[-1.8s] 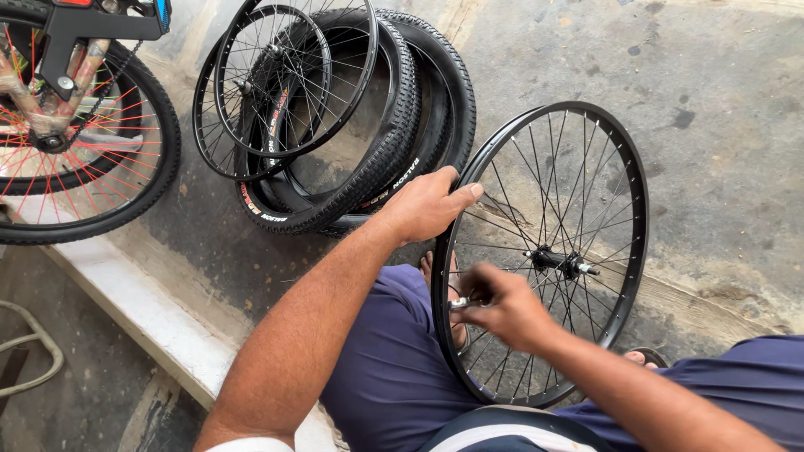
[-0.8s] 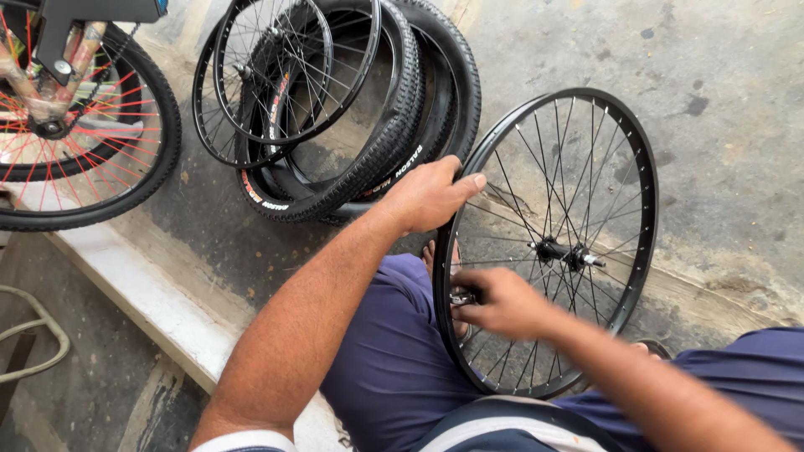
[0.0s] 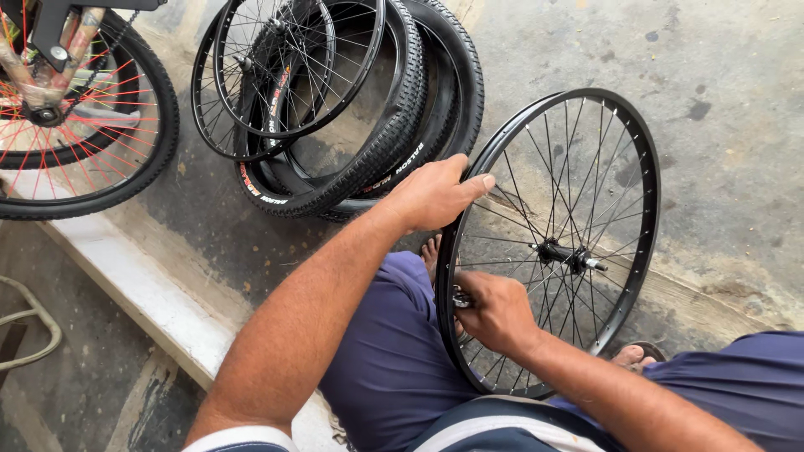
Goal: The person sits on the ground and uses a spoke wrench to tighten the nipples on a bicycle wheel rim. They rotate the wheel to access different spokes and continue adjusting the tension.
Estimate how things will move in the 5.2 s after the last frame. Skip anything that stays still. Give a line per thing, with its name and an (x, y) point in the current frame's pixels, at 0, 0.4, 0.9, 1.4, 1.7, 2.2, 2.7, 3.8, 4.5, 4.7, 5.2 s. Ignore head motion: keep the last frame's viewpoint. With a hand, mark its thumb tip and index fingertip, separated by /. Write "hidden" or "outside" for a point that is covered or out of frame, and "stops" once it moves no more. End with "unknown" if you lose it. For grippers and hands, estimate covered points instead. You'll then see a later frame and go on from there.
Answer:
left hand: (489, 180)/(460, 182) (490, 181)/(464, 181) (492, 182)/(465, 181) (495, 172)/(475, 162) (489, 189)/(475, 173) (494, 181)/(463, 216) (490, 183)/(459, 189) (490, 186)/(459, 198) (491, 186)/(458, 198) (490, 187)/(463, 198) (488, 190)/(454, 203)
right hand: (459, 298)/(456, 271) (463, 302)/(467, 284) (459, 312)/(446, 292) (466, 310)/(458, 286) (468, 315)/(464, 302) (464, 298)/(462, 283) (459, 312)/(454, 279) (464, 315)/(458, 280) (464, 313)/(463, 280) (468, 308)/(460, 291) (459, 318)/(469, 296)

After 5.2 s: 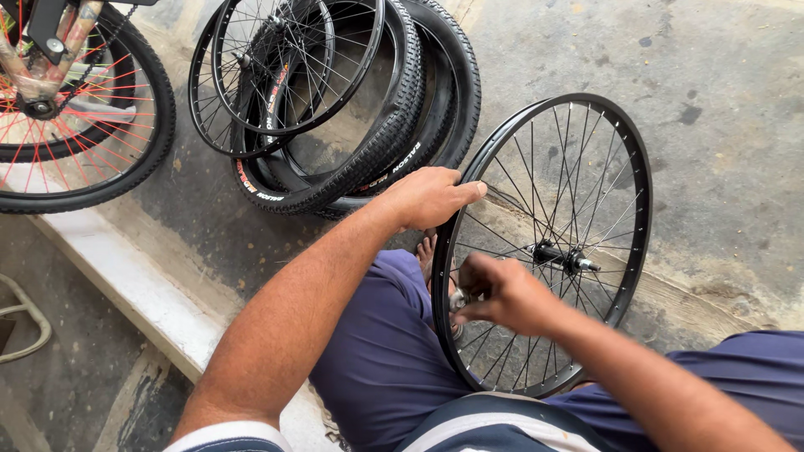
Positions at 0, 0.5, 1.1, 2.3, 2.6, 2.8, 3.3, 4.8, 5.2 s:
black spoked bicycle wheel rim: (544, 250) (545, 248) (548, 250) (547, 250) (547, 249) (546, 247) (547, 248) (575, 237) (637, 176)
small silver spoke wrench: (460, 299) (457, 299) (484, 288) (459, 298) (461, 296) (459, 294) (467, 299) (666, 162) outside
left hand: (484, 189)/(450, 202) (483, 187)/(457, 195) (484, 200)/(457, 188) (484, 188)/(457, 204) (481, 185)/(454, 209) (488, 185)/(462, 208) (491, 185)/(459, 218) (576, 179)/(541, 162) (645, 201)/(674, 145)
right hand: (454, 314)/(464, 293) (459, 299)/(458, 282) (481, 309)/(479, 292) (454, 310)/(447, 293) (461, 301)/(461, 276) (455, 317)/(464, 295) (462, 299)/(463, 276) (686, 187)/(690, 175) outside

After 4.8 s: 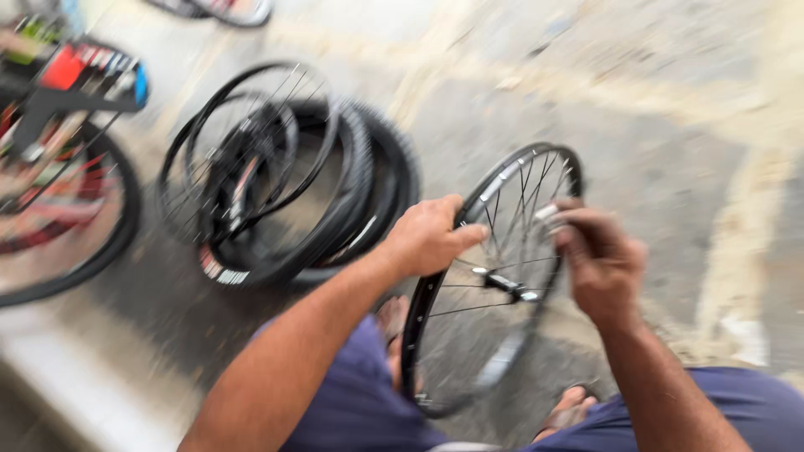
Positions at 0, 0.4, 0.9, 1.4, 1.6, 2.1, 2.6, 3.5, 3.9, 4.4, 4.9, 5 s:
black spoked bicycle wheel rim: (495, 281) (526, 228) (500, 231) (482, 288) (464, 308) (449, 308) (447, 295) stops
small silver spoke wrench: (548, 217) outside (680, 180) (452, 285) (414, 334) (389, 345) (383, 327) (380, 324) (380, 330) (381, 323) (383, 320) (381, 329)
left hand: (486, 234)/(462, 225) (536, 247)/(546, 204) (481, 257)/(481, 215) (446, 335)/(426, 281) (424, 334)/(396, 280) (394, 223)/(377, 214) (381, 242)/(365, 232) (393, 224)/(374, 226) stops
right hand: (565, 235)/(565, 226) outside (688, 199)/(693, 187) (455, 301)/(454, 284) (421, 347)/(418, 335) (398, 355)/(394, 340) (384, 322)/(381, 319) (388, 332)/(383, 305) (381, 338)/(378, 313) (381, 347)/(384, 329) (382, 334)/(381, 313) (384, 329)/(385, 314)

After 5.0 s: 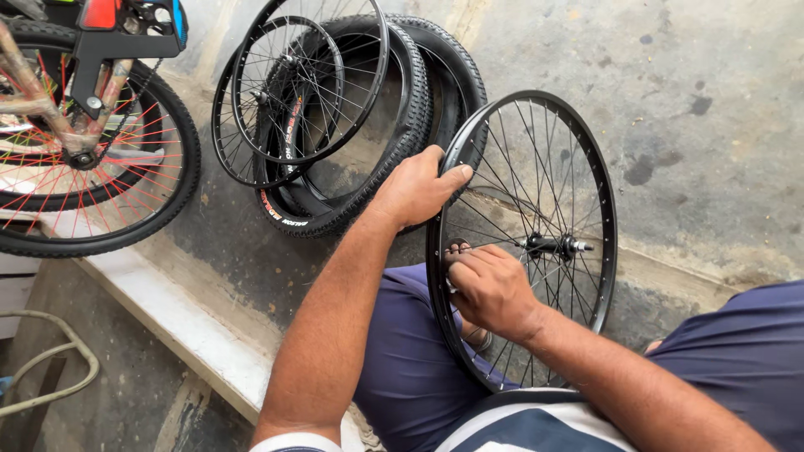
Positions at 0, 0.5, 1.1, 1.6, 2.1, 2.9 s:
small silver spoke wrench: (454, 284) (454, 283) (456, 278) (458, 276) (451, 273) (477, 269)
left hand: (466, 171)/(442, 172) (468, 170)/(442, 171) (471, 169)/(445, 170) (470, 170)/(446, 171) (459, 148)/(447, 139) (450, 218)/(436, 185)
right hand: (456, 284)/(458, 269) (452, 284)/(450, 265) (462, 303)/(473, 280) (455, 292)/(441, 266) (456, 269)/(452, 263) (487, 282)/(484, 263)

